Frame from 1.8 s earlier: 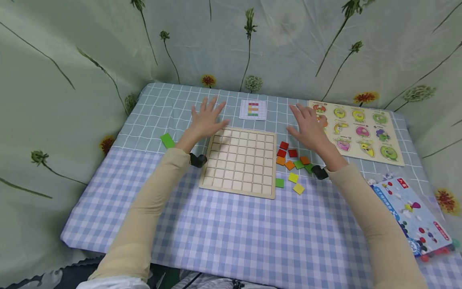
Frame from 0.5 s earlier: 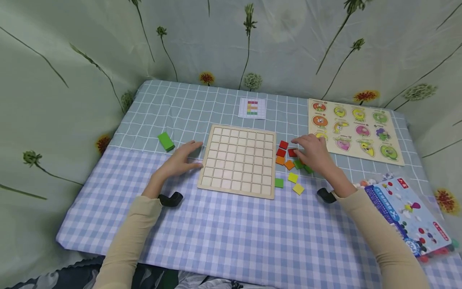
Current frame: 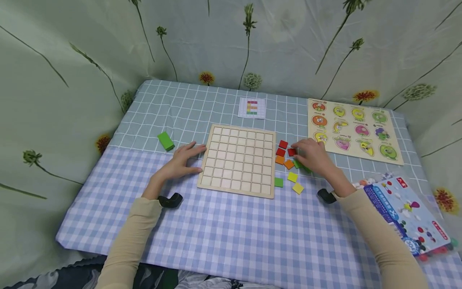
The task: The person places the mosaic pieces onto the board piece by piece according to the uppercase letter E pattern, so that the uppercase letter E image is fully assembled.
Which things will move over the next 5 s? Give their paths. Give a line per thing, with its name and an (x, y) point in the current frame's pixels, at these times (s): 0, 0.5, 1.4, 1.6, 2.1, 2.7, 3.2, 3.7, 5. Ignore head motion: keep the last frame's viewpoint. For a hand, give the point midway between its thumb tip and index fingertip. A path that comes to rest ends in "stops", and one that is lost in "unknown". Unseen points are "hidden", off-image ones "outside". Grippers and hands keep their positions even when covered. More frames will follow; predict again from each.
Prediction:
red square tile: (292, 152) (291, 153) (287, 146) (277, 143) (261, 139) (249, 140) (245, 140) (241, 141) (240, 141)
right hand: (292, 152) (291, 153) (284, 146) (277, 144) (259, 141) (248, 140) (243, 141) (238, 142) (269, 138)

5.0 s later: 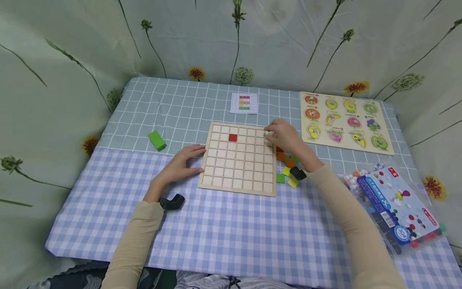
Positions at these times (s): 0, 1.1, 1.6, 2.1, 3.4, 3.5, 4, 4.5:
red square tile: hidden (280, 138) (280, 139) (277, 137) (246, 138) (244, 138) stops
right hand: (263, 134) (275, 138) (278, 139) (274, 138) (242, 139) (240, 139) (237, 139) (243, 136)

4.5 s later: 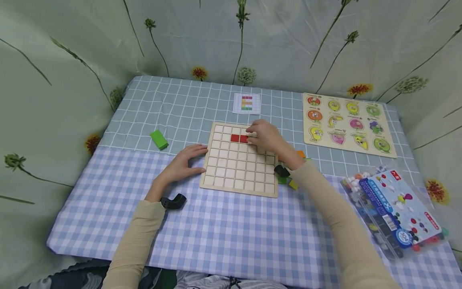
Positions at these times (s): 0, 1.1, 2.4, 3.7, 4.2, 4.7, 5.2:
red square tile: (282, 150) (282, 150) (282, 150) (262, 140) (255, 139) stops
right hand: (245, 136) (272, 139) (282, 150) (260, 140) (254, 140) (251, 141) (264, 142)

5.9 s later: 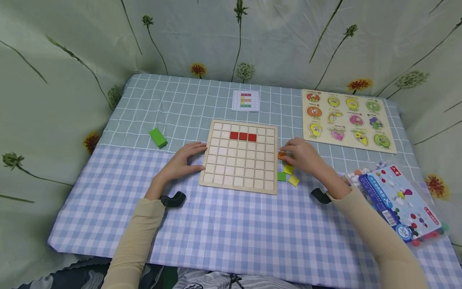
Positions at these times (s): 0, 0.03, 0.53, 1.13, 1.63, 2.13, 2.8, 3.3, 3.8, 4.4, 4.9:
yellow square tile: (288, 169) (288, 169) (288, 169) (287, 169) (289, 169) (287, 165) (266, 155) (248, 148) (237, 144) (233, 142) (233, 142)
right hand: (279, 156) (280, 157) (286, 164) (285, 169) (287, 171) (286, 167) (264, 156) (246, 150) (236, 145) (230, 143) (237, 142)

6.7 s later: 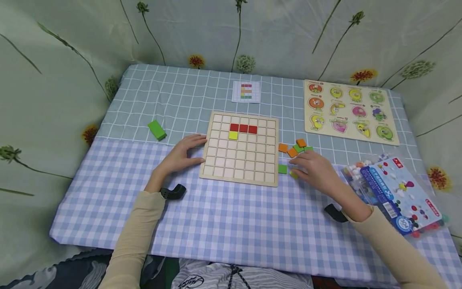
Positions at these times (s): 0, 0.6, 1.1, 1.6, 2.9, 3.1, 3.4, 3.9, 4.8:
yellow square tile: (295, 174) (294, 173) (294, 172) (277, 158) (240, 143) (237, 144) (234, 145) (233, 145) (230, 152)
right hand: (289, 168) (294, 173) (292, 174) (276, 161) (239, 144) (237, 145) (234, 146) (233, 146) (234, 153)

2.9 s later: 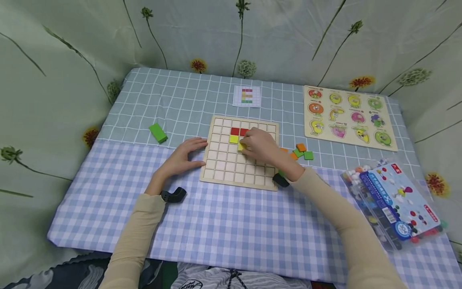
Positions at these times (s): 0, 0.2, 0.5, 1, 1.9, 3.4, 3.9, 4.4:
yellow square tile: (241, 146) (238, 147) (235, 148) (234, 149) (231, 155) stops
right hand: (240, 148) (238, 148) (235, 149) (234, 149) (234, 156) (243, 148) (265, 146) (277, 147)

